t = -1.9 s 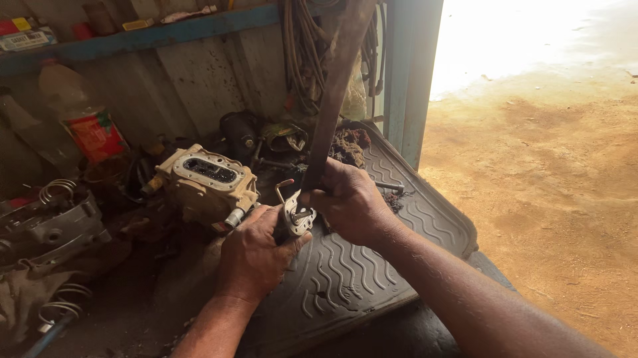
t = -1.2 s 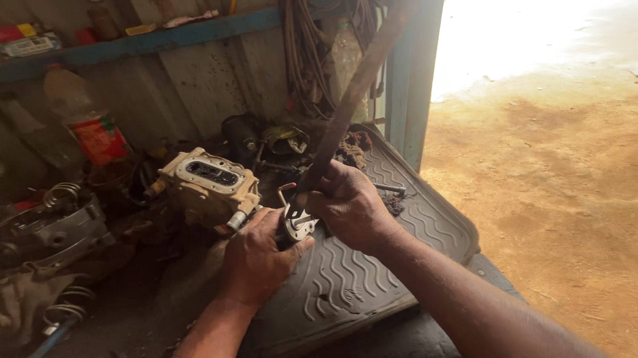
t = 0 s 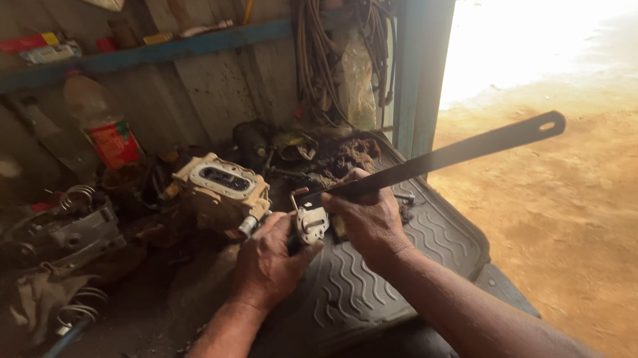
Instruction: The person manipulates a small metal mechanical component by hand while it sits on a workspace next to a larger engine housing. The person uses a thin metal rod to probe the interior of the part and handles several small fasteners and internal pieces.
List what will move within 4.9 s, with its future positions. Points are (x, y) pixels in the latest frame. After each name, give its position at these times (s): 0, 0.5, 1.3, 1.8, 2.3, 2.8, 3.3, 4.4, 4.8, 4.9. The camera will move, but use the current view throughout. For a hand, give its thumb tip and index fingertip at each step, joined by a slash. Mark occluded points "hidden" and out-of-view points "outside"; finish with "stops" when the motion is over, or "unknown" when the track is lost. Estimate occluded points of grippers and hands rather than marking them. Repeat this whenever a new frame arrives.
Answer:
long dark hacksaw blade: (439, 159) (425, 172) (426, 156) (420, 157) (423, 159) (423, 171) (425, 167) (430, 161) (420, 155) (422, 163)
left hand: (321, 243)/(301, 221) (319, 249)/(301, 222) (323, 242)/(307, 221) (321, 248)/(305, 219) (325, 245)/(305, 218) (322, 243)/(297, 210) (319, 246)/(300, 217) (318, 248)/(297, 212) (315, 249)/(295, 211) (313, 250)/(293, 208)
right hand: (324, 198)/(331, 197) (327, 199)/(334, 200) (330, 193)/(336, 194) (330, 198)/(336, 198) (330, 195)/(334, 193) (325, 205)/(324, 203) (326, 204)/(324, 203) (323, 209)/(323, 206) (318, 213)/(318, 211) (315, 214)/(314, 210)

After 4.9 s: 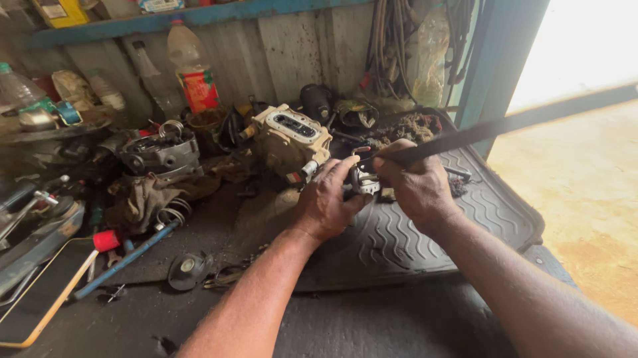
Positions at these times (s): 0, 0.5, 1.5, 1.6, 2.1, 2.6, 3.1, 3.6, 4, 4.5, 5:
long dark hacksaw blade: (498, 126) (501, 125) (498, 124) (506, 124) (532, 117) (497, 65) (482, 68) (489, 72) (497, 80) (437, 127) (388, 160)
small flanged metal component with bent tube: (364, 180) (362, 179) (364, 178) (363, 178) (378, 185) (375, 187) (377, 190) stops
left hand: (369, 197)/(356, 156) (371, 196)/(358, 158) (374, 196)/(359, 160) (373, 194)/(356, 159) (376, 204)/(378, 168) (373, 207)/(370, 176) (378, 207)/(370, 180) (376, 208)/(370, 180) (381, 213)/(374, 183) (374, 217)/(374, 188) (369, 225)/(369, 192)
right hand: (377, 164)/(377, 161) (380, 160)/(378, 157) (377, 159)/(376, 154) (377, 165)/(375, 161) (410, 152)/(407, 151) (403, 160)/(404, 154) (390, 164)/(386, 161) (391, 165)/(390, 157) (407, 167)/(406, 165) (434, 181)/(430, 179) (421, 157)/(417, 149)

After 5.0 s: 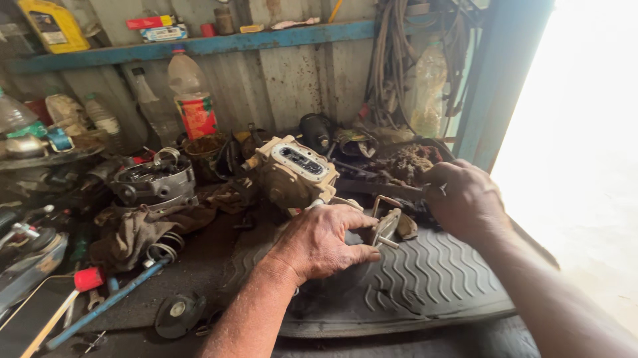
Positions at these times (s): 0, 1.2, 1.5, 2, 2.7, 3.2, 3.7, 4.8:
small flanged metal component with bent tube: (384, 229) (369, 225) (369, 225) (369, 225) (384, 221) (380, 223) stops
small folded piece of sandpaper: (407, 228) (393, 210) (390, 206) (392, 192) (437, 189) hidden hidden hidden
left hand: (378, 262)/(376, 225) (410, 297)/(391, 257) (421, 311)/(401, 265) (417, 308)/(398, 254) (381, 247)/(372, 191) (383, 255)/(372, 216) (385, 250)/(371, 214) (378, 253)/(368, 219)
right hand: (427, 187)/(422, 179) (404, 223)/(404, 207) (397, 208)/(400, 204) (383, 185)/(404, 164) (438, 198)/(429, 187) (398, 207)/(393, 194) (400, 228)/(387, 212) (397, 215)/(386, 203)

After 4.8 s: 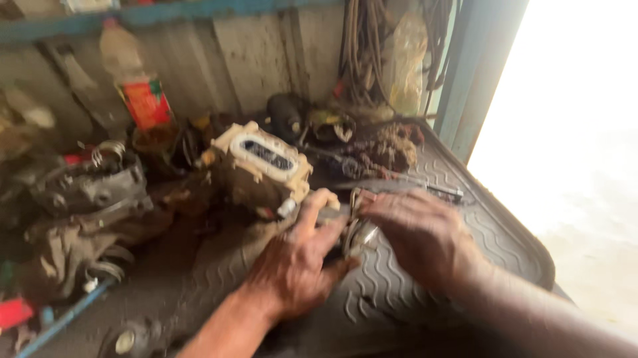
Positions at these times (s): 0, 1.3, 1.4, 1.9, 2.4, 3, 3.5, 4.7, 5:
small flanged metal component with bent tube: (357, 236) (356, 247) (360, 248) (366, 244) (368, 245) (371, 237) (372, 233) (373, 231) (374, 228)
left hand: (360, 269)/(347, 227) (354, 276)/(352, 237) (354, 274)/(354, 235) (362, 276)/(355, 232) (354, 283)/(348, 208) (371, 273)/(364, 229) (374, 267)/(367, 228) (375, 265)/(366, 229) (373, 261)/(367, 224)
right hand: (380, 224)/(367, 211) (408, 199)/(406, 194) (408, 202)/(405, 194) (401, 227)/(401, 222) (403, 234)/(399, 214) (391, 192)/(388, 191) stops

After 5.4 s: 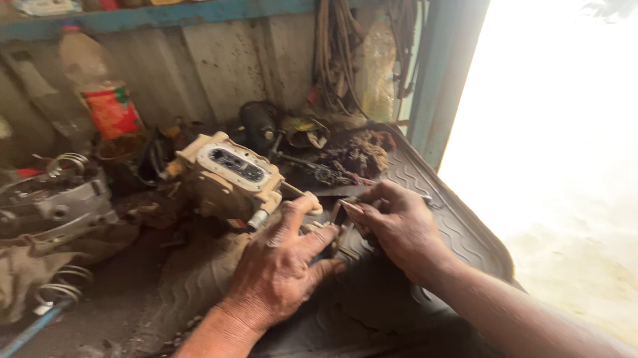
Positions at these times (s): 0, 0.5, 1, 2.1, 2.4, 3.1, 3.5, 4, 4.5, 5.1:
small flanged metal component with bent tube: (339, 237) (337, 235) (341, 225) (338, 218) (344, 217) (340, 222) (339, 220) (336, 220) (336, 225) (335, 232)
beige engine housing with oval opening: (228, 181) (228, 181) (228, 181) (228, 181) (232, 181) (238, 193) stops
small folded piece of sandpaper: (354, 211) hidden hidden (376, 204) (382, 206) (359, 216) (360, 221) (349, 217) (339, 213) (388, 196)
left hand: (345, 264)/(335, 225) (345, 266)/(333, 226) (350, 262)/(334, 228) (357, 247)/(315, 227) (326, 241)/(321, 222) (325, 232)/(324, 216) (339, 238)/(322, 226) (344, 240)/(328, 220) (345, 241)/(322, 232) (350, 243)/(339, 228)
right hand: (350, 204)/(353, 205) (348, 216)/(359, 194) (342, 232)/(353, 188) (376, 192)/(375, 188) (378, 189)/(373, 178) (352, 202)/(348, 199) (351, 209)/(348, 207) (342, 206)/(346, 207) (335, 203)/(339, 204) (387, 175)/(381, 175)

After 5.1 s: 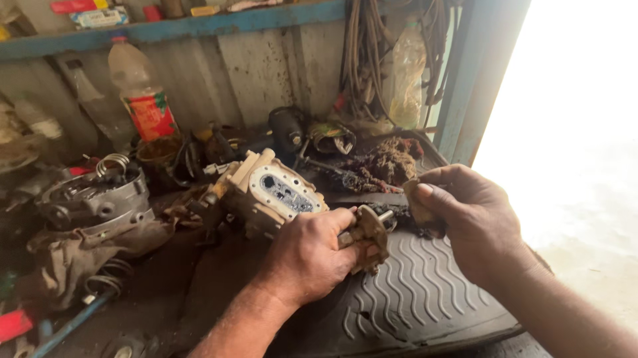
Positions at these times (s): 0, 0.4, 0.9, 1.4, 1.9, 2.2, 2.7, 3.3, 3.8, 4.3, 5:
small flanged metal component with bent tube: (368, 239) (368, 239) (359, 241) (369, 242) (387, 263) (393, 267) (386, 252) (387, 256) (388, 256) (385, 255) (390, 253)
small folded piece of sandpaper: (421, 204) (386, 221) (373, 216) (373, 218) (409, 218) (381, 227) (375, 214) (388, 239) (383, 235) (423, 202) (382, 222)
left hand: (383, 250)/(371, 235) (385, 251)/(364, 236) (378, 244)/(360, 231) (385, 247)/(361, 234) (384, 247)/(383, 254) (383, 253)/(378, 253) (374, 244)/(366, 244) (371, 241)/(358, 241) (372, 244)/(358, 244) (367, 243)/(355, 243) (373, 243)/(359, 242)
right hand: (421, 183)/(414, 183) (383, 215)/(379, 206) (374, 209)/(371, 205) (378, 210)/(375, 206) (404, 200)/(397, 202) (380, 218)/(375, 217) (377, 206)/(379, 202) (385, 233)/(380, 222) (381, 229)/(388, 227) (420, 190)/(416, 186) (396, 214)/(384, 205)

